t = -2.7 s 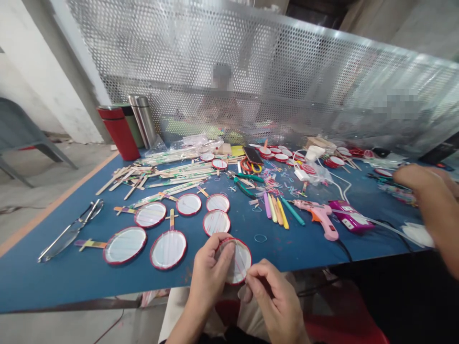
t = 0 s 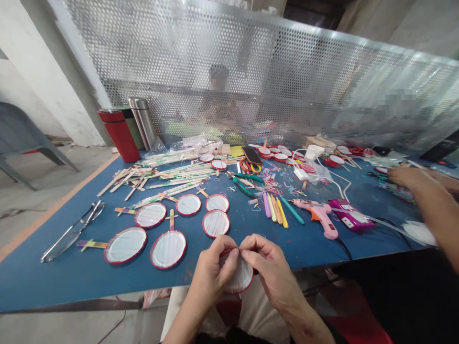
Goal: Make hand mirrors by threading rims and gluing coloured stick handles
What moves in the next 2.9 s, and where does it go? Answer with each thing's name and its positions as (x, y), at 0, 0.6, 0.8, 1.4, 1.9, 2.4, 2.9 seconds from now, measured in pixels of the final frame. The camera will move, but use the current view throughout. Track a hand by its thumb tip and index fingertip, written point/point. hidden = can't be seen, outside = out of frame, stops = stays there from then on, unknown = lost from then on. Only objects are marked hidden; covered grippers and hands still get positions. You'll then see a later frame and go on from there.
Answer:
red-rimmed round mirror: (239, 272) (240, 268) (255, 265) (255, 267) (255, 267) (235, 233) (217, 229)
left hand: (234, 250)/(235, 255) (228, 240)/(231, 240) (248, 256)/(238, 247) (243, 247)/(246, 251) (243, 249)/(248, 246) (198, 252)/(204, 263) (208, 263)/(223, 283)
right hand: (241, 252)/(243, 259) (245, 255)/(241, 251) (259, 246)/(257, 245) (262, 251)/(261, 254) (261, 251)/(260, 254) (241, 219)/(238, 218) (222, 217)/(226, 226)

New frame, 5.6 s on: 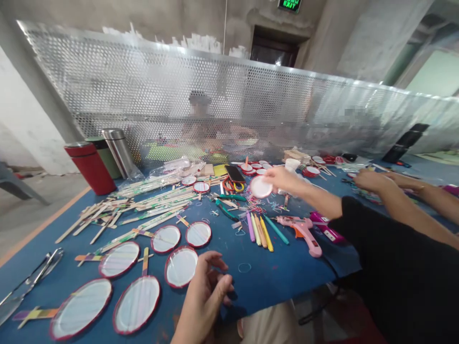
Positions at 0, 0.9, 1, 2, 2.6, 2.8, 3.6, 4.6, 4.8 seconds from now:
red-rimmed round mirror: (261, 186) (229, 287) (230, 288) (230, 300) (234, 298) (232, 293) (225, 294) (212, 288) (211, 289)
left hand: (227, 269)/(220, 258) (223, 271)/(227, 272) (223, 271)/(227, 272) (223, 277)/(221, 280) (224, 274)/(224, 282) (223, 272)/(223, 281) (219, 286)/(222, 271) (193, 275)/(199, 268) (193, 275)/(197, 268)

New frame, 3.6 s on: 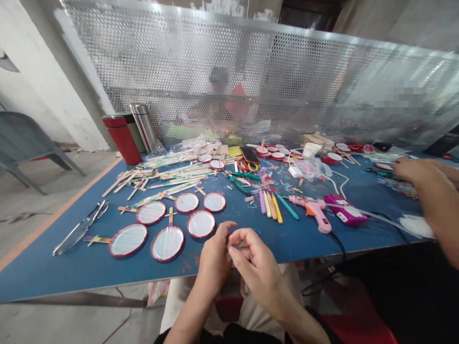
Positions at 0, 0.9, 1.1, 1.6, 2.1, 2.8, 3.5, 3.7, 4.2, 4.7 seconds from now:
red-rimmed round mirror: (237, 247) (227, 240) (226, 241) (233, 246) (235, 250) (236, 255) (234, 260) (233, 262) (232, 257) (232, 251)
purple elastic band: hidden hidden hidden hidden hidden (241, 217) (234, 234) (234, 234) (233, 245) (232, 258)
left hand: (233, 240)/(236, 230) (212, 229)/(216, 225) (211, 228)/(215, 224) (222, 231)/(228, 228) (230, 229)/(233, 235) (232, 232)/(233, 227) (234, 235)/(233, 238) (233, 234)/(231, 241) (229, 230)/(226, 236) (222, 227)/(223, 235)
right hand: (234, 248)/(230, 249) (233, 280)/(240, 284) (246, 287)/(248, 289) (281, 200)/(275, 203) (266, 188)/(269, 183) (243, 220)/(242, 227) (236, 232)/(236, 240) (237, 229)/(238, 237) (249, 238)/(246, 248) (236, 277)/(231, 290)

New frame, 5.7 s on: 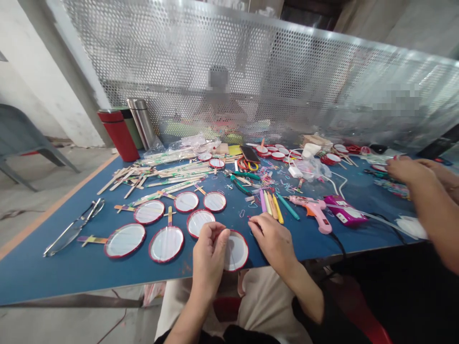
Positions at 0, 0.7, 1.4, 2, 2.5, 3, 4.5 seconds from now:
red elastic band: (250, 219) (250, 219) (250, 219) (250, 219) (250, 219) (244, 218) (232, 257)
left hand: (226, 228)/(224, 229) (214, 226)/(221, 229) (214, 226)/(223, 224) (214, 226)/(222, 223) (231, 232)/(233, 230) (233, 233)/(235, 235) (227, 230)/(228, 236)
right hand: (251, 222)/(250, 225) (240, 264)/(234, 265) (238, 269)/(232, 266) (236, 278)/(228, 276) (261, 226)/(257, 228) (246, 218)/(245, 224) (243, 275)/(237, 286)

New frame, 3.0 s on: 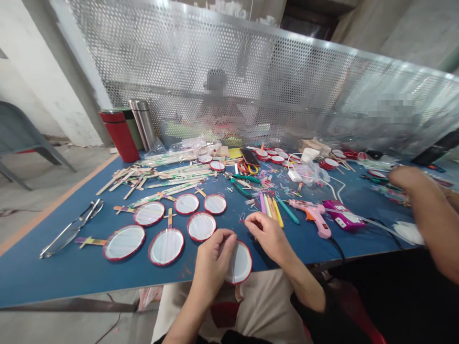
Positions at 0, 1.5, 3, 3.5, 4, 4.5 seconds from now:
red elastic band: (245, 221) (233, 261) (236, 259) (239, 267) (234, 270) (234, 271)
left hand: (234, 236)/(236, 237) (228, 232)/(228, 239) (226, 231)/(226, 239) (235, 238)/(237, 241) (234, 237)/(233, 234) (234, 239)/(233, 237)
right hand: (247, 221)/(245, 227) (244, 278)/(237, 290) (265, 255)/(262, 261) (260, 231)/(257, 237) (238, 232)/(238, 237) (240, 235)/(236, 240)

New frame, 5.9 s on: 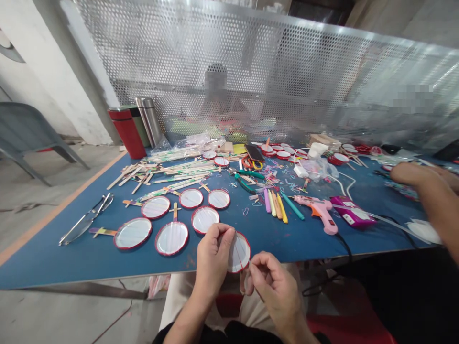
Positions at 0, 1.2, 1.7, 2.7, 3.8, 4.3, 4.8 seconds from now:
red-rimmed round mirror: (237, 252) (239, 250) (249, 248) (244, 265) (240, 269) (244, 264) (252, 237)
left hand: (231, 229)/(233, 235) (222, 226)/(230, 223) (237, 236)/(238, 229) (235, 252)/(238, 249) (231, 259)/(230, 257) (232, 246)/(234, 251) (244, 240)/(238, 240)
right hand: (248, 263)/(248, 273) (251, 246)/(247, 252) (260, 248)/(258, 254) (256, 262)/(251, 265) (249, 261)/(243, 264) (252, 260)/(247, 263) (262, 234)/(259, 240)

